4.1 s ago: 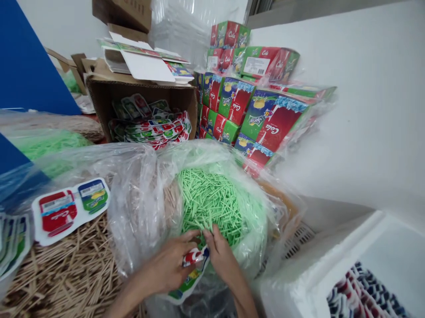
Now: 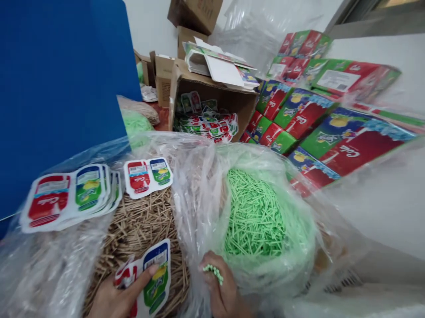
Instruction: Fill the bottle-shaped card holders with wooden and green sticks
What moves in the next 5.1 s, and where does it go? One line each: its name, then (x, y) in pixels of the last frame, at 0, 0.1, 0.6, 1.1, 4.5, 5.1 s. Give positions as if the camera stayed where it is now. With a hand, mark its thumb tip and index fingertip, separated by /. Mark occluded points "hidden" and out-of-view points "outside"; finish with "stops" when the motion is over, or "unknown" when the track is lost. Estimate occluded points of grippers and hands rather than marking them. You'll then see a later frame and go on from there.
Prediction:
red and green Cola/Sprite card holder: (145, 280) (138, 284) (141, 282) (160, 279) hidden hidden
bunch of green sticks: (213, 272) (202, 273) (188, 276) (193, 261) hidden hidden
red and green Cola/Sprite card holder: (149, 175) (149, 175) (149, 175) (149, 175) (149, 175) (140, 175)
left hand: (155, 261)/(138, 290) (150, 261)/(141, 275) (149, 277)/(153, 281) (160, 276)/(157, 290) (132, 167)/(129, 160) (135, 166)/(131, 160)
right hand: (208, 274)/(194, 266) (197, 274)/(184, 268) (180, 277)/(171, 275) (191, 255)/(181, 264) (137, 252)/(125, 252) unknown

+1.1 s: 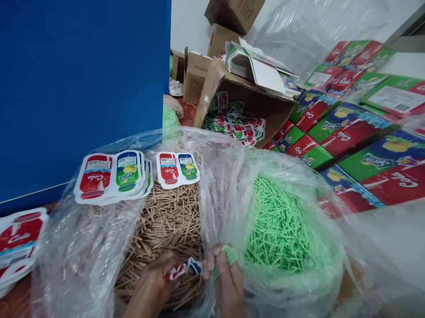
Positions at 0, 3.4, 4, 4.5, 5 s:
red and green Cola/Sprite card holder: (178, 169) (178, 169) (172, 166) (179, 159) (178, 201)
left hand: (184, 265)/(180, 278) (165, 157)/(162, 150) (167, 157)/(164, 150) (170, 155)/(166, 148) (153, 167)/(154, 180)
right hand: (222, 253)/(209, 259) (170, 239)/(160, 237) unknown

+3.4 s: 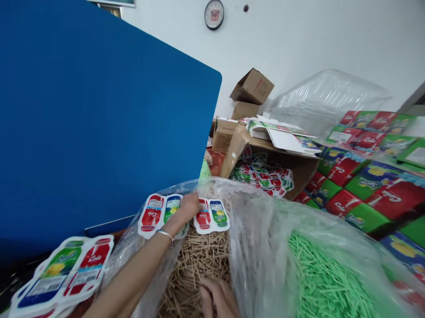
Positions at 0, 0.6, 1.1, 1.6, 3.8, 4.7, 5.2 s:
red and green Cola/Sprite card holder: (211, 215) (207, 209) (214, 204) (220, 242) outside outside outside
left hand: (203, 201)/(200, 194) (204, 201)/(202, 194) (207, 200)/(204, 193) (204, 212)/(202, 222) outside unknown

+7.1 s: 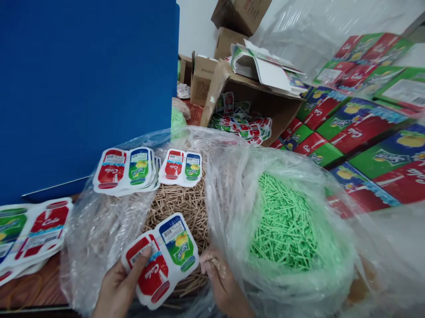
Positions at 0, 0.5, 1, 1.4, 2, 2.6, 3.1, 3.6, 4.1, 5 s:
red and green Cola/Sprite card holder: (161, 260) (172, 248) (174, 245) (173, 246) (174, 246) (176, 259) (172, 261) (167, 288) (176, 293) (180, 288)
bunch of wooden sticks: (212, 262) (214, 263) (214, 260) (213, 258) (213, 258) (212, 259) (209, 253) (208, 241) (196, 243) (192, 243)
left hand: (157, 251)/(150, 253) (172, 241)/(164, 241) (173, 237)/(166, 238) (173, 236)/(166, 235) (173, 236)/(169, 238) (170, 240)/(166, 240) (164, 242)/(161, 244) (166, 261)/(162, 271) (180, 269)/(180, 272) (177, 254)/(176, 273)
right hand: (209, 263)/(199, 265) (212, 263)/(202, 262) (211, 258)/(201, 258) (210, 259)/(201, 258) (210, 258)/(200, 258) (210, 261)/(201, 261) (209, 257)/(198, 254) (207, 246)/(201, 239) (191, 231)/(182, 234) (208, 242)/(202, 216)

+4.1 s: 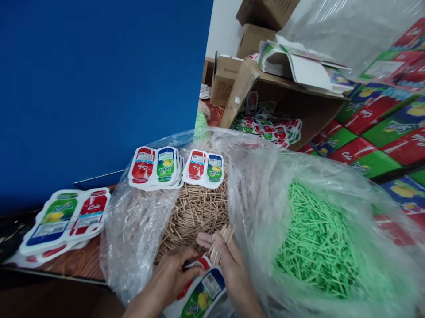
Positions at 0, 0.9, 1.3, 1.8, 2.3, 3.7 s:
red and green Cola/Sprite card holder: (198, 290) (203, 287) (195, 285) (203, 263) (211, 255) hidden
bunch of wooden sticks: (220, 245) (217, 244) (207, 255) (207, 254) (207, 253) hidden
left hand: (202, 268)/(202, 270) (201, 253)/(199, 270) (196, 250)/(196, 272) (197, 248)/(206, 243) (199, 250)/(209, 241) unknown
right hand: (216, 232)/(205, 233) (235, 247)/(226, 218) (208, 277)/(204, 240) (220, 271)/(207, 246) (237, 261)/(226, 255) (288, 257)/(280, 254)

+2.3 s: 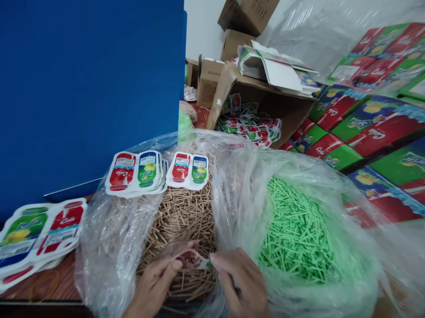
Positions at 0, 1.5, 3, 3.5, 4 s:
red and green Cola/Sprite card holder: (193, 261) hidden hidden (295, 266) (294, 256)
bunch of green sticks: hidden hidden (294, 235) (289, 242) hidden
right hand: (219, 264)/(207, 259) (272, 254)/(265, 251) (295, 238)/(284, 233) (291, 248)/(279, 238) (280, 250)/(274, 237)

